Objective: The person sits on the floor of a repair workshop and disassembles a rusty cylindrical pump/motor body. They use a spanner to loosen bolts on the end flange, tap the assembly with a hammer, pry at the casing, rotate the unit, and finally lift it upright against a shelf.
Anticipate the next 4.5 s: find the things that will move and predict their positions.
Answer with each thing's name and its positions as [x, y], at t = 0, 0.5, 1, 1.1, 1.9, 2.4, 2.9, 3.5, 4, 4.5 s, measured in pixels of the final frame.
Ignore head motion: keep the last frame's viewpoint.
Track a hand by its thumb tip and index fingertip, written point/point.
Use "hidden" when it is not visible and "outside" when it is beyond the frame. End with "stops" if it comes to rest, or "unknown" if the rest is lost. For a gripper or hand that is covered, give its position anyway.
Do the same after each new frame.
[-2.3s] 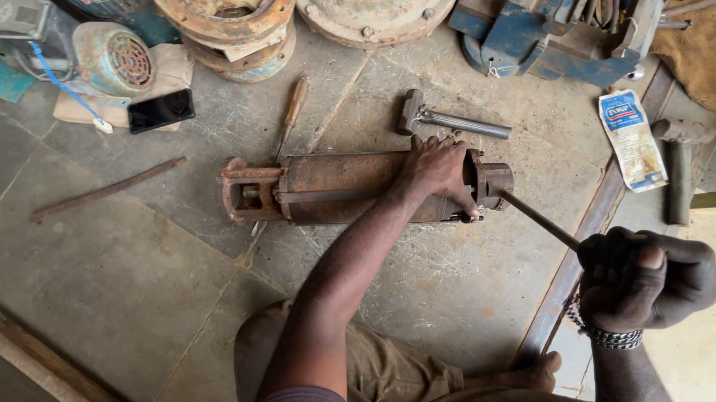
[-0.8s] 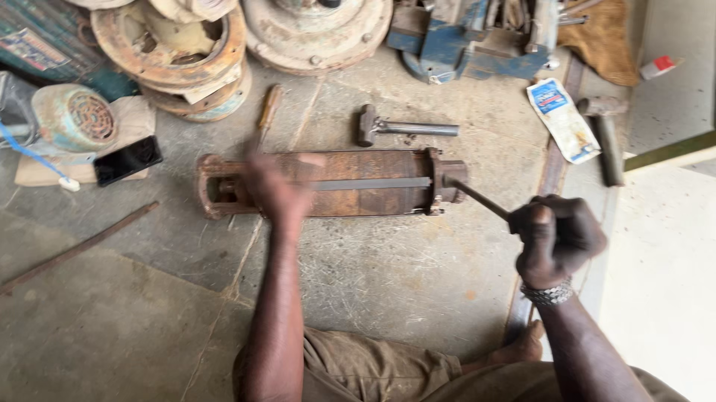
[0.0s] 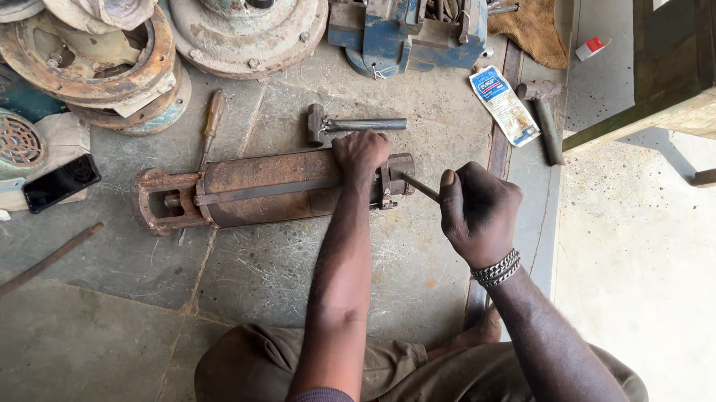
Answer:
rusty cylindrical pump body: [280, 189] [283, 191] [284, 197] [284, 197] [280, 189] [292, 182] [285, 180] [277, 185] [273, 189] [258, 193]
long steel ring spanner: [431, 193] [415, 117] [398, 114] stops
hammer with shiny steel handle: [352, 124] [352, 124] [352, 124] [352, 124] [418, 138] [509, 202] [227, 192] [224, 189] [208, 190] [230, 168]
left hand: [387, 137]/[374, 158] [387, 141]/[379, 155] [394, 157]/[386, 165] [394, 161]/[386, 165] [374, 177]/[358, 146] [339, 196]/[357, 159] [369, 187]/[356, 157] [359, 172]/[340, 148] [355, 171]/[331, 149] [336, 176]/[320, 147]
right hand: [447, 170]/[459, 199] [439, 17]/[450, 13] [396, 13]/[418, 14] [398, 16]/[420, 13] [442, 165]/[430, 137] [496, 236]/[496, 218] [267, 196]/[279, 186] [261, 186]/[274, 177] [251, 184]/[266, 174] [270, 171]/[287, 155]

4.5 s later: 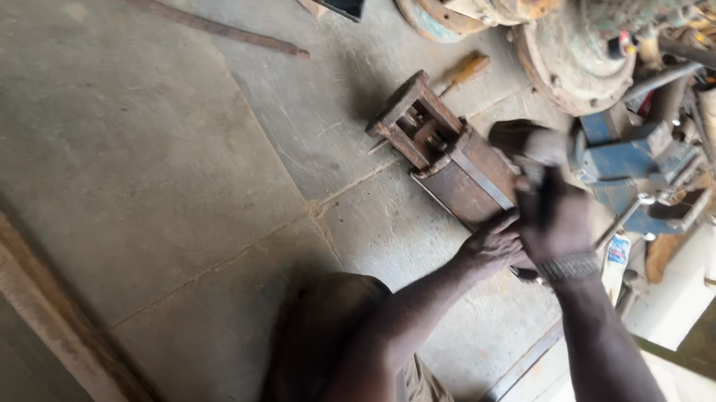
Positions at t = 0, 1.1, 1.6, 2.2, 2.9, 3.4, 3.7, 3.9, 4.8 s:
rusty cylindrical pump body: [470, 181] [471, 180] [469, 178] [467, 187] [471, 184] [477, 193] [473, 189] stops
hammer with shiny steel handle: [534, 168] [555, 184] [574, 194] [541, 209] [554, 219] [647, 287] [553, 248] [547, 256] [590, 316]
left hand: [553, 239]/[552, 202] [542, 222]/[549, 197] [536, 213]/[547, 190] [525, 219]/[534, 203] [494, 195]/[540, 216] [466, 193]/[521, 176] [445, 211]/[483, 150] [450, 223]/[475, 152] [444, 222]/[471, 149]
right hand: [523, 188]/[538, 187] [508, 184]/[525, 168] [521, 193]/[534, 176] [485, 195]/[496, 173] [502, 208]/[523, 190] [581, 271]/[588, 261] [508, 242]/[519, 244] [505, 246]/[520, 243] [547, 300]/[554, 303]

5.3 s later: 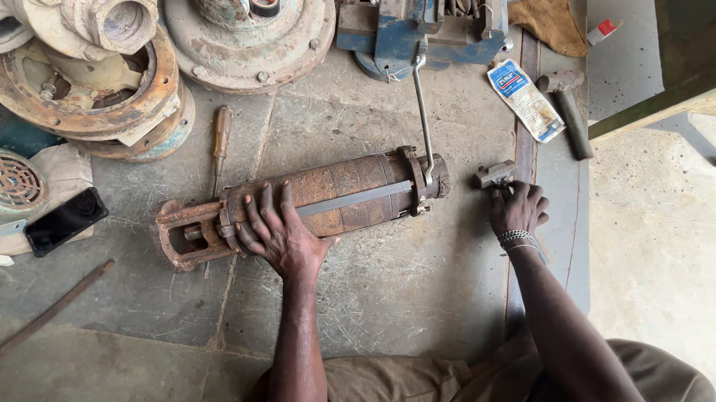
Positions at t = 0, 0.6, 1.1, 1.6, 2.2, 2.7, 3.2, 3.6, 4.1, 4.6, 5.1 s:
rusty cylindrical pump body: [311, 204] [308, 207] [308, 203] [309, 198] [302, 206] [311, 205] [306, 203] [303, 203] [302, 202] [300, 201] [297, 208]
long steel ring spanner: [423, 115] [483, 92] [482, 226] [495, 203] [489, 144] [431, 118] [445, 106] [500, 193] [496, 185] [500, 198] [481, 139]
hammer with shiny steel handle: [506, 192] [514, 207] stops
left hand: [340, 238]/[282, 186] [340, 238]/[284, 188] [338, 238]/[281, 185] [332, 235]/[273, 178] [411, 217]/[393, 139] [423, 221]/[401, 141] [414, 216]/[397, 138] [413, 213]/[398, 136] [414, 211]/[399, 135] [414, 210]/[399, 132] [409, 218]/[396, 140]
right hand: [494, 191]/[514, 182] [468, 102]/[472, 113] [457, 186]/[457, 188] [487, 175]/[481, 180] [501, 41]/[513, 48] [419, 17]/[446, 10] [430, 96]/[436, 95] [468, 172]/[477, 165] [466, 174]/[467, 177] [518, 158]/[524, 148] [448, 65]/[466, 62]

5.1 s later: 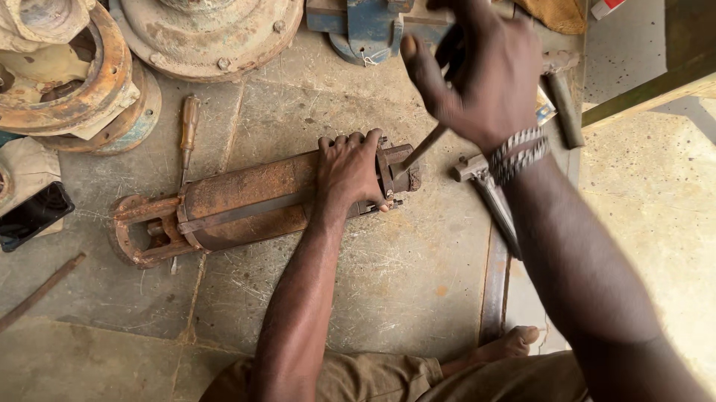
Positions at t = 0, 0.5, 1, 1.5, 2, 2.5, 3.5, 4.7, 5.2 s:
rusty cylindrical pump body: [268, 201] [278, 199] [281, 194] [272, 196] [275, 194] [273, 194] [293, 194] [304, 196] [301, 199]
long steel ring spanner: [436, 134] [441, 97] [445, 69] [458, 192] [469, 196] [451, 203] [499, 141] [432, 76] [420, 74]
left hand: [387, 211]/[374, 128] [393, 215]/[378, 132] [394, 208]/[380, 125] [393, 204]/[379, 122] [396, 203]/[381, 124] [395, 203]/[382, 122] [405, 187]/[387, 116] [410, 186]/[398, 120] [405, 190]/[395, 122]

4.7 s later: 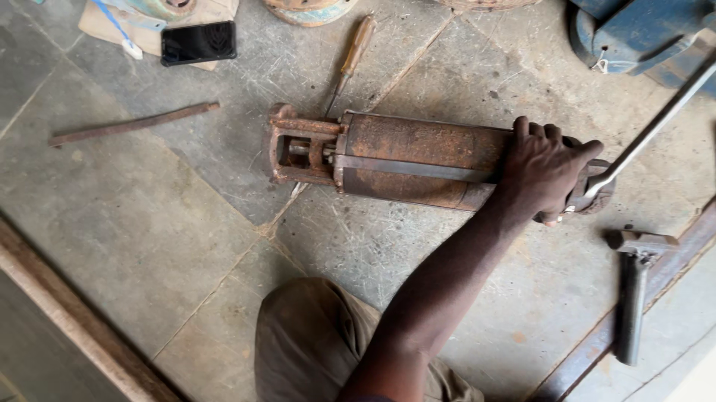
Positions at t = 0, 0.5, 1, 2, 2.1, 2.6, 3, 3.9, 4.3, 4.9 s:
rusty cylindrical pump body: [434, 164] [430, 165] [415, 162] [416, 159] [416, 159] [436, 160] [424, 151] [423, 158] [430, 158] [436, 162]
long steel ring spanner: [662, 118] [645, 108] [603, 133] [634, 183] [643, 176] [649, 171] stops
hammer with shiny steel handle: [634, 285] [634, 285] [634, 285] [634, 285] [634, 285] [663, 287] [645, 294] [577, 217] [473, 207] [367, 186]
left hand: [554, 218]/[593, 146] [545, 220]/[588, 147] [537, 223]/[540, 132] [515, 217]/[528, 131] [519, 215]/[530, 128] [365, 144]/[329, 128] [286, 125]/[272, 128] [298, 126]/[282, 128] [297, 123]/[289, 129] [290, 128]/[296, 128]
right hand: [506, 136]/[515, 139] [502, 118]/[514, 121] [627, 44]/[637, 53] [589, 151]/[609, 131] [610, 169]/[640, 139] [607, 266]/[661, 233] [626, 255]/[644, 245] [565, 224]/[599, 200] [467, 201]/[492, 176] [370, 191]/[390, 151]

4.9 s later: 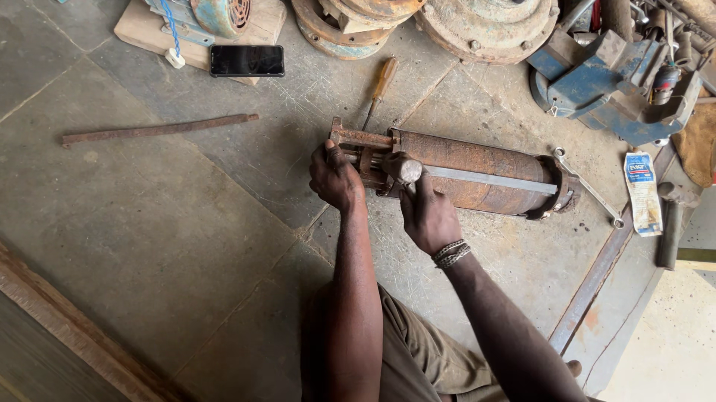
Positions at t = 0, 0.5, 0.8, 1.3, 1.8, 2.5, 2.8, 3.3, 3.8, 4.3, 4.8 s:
rusty cylindrical pump body: [453, 175] [448, 174] [447, 173] [453, 192] [464, 170] [533, 201] [524, 202] [515, 211] [477, 202] [478, 207] [482, 169]
hammer with shiny steel handle: [412, 190] [537, 289] [605, 283] stops
left hand: [330, 143]/[326, 144] [325, 140]/[320, 141] [325, 138]/[314, 128] [315, 199]/[308, 193] [383, 256]/[350, 254] outside/[547, 391] [536, 190]/[535, 183] [540, 122]/[540, 95] [461, 114]/[449, 99] [386, 158]/[372, 133] [389, 159]/[365, 140]
right hand: [404, 197]/[421, 164] [511, 280]/[516, 251] [508, 220]/[565, 196] [467, 197]/[542, 173] [497, 146]/[530, 109] [551, 170]/[576, 148] [494, 281]/[542, 236] [514, 311]/[519, 298] [550, 316]/[545, 293] [594, 255]/[605, 243] [593, 176]/[597, 166]

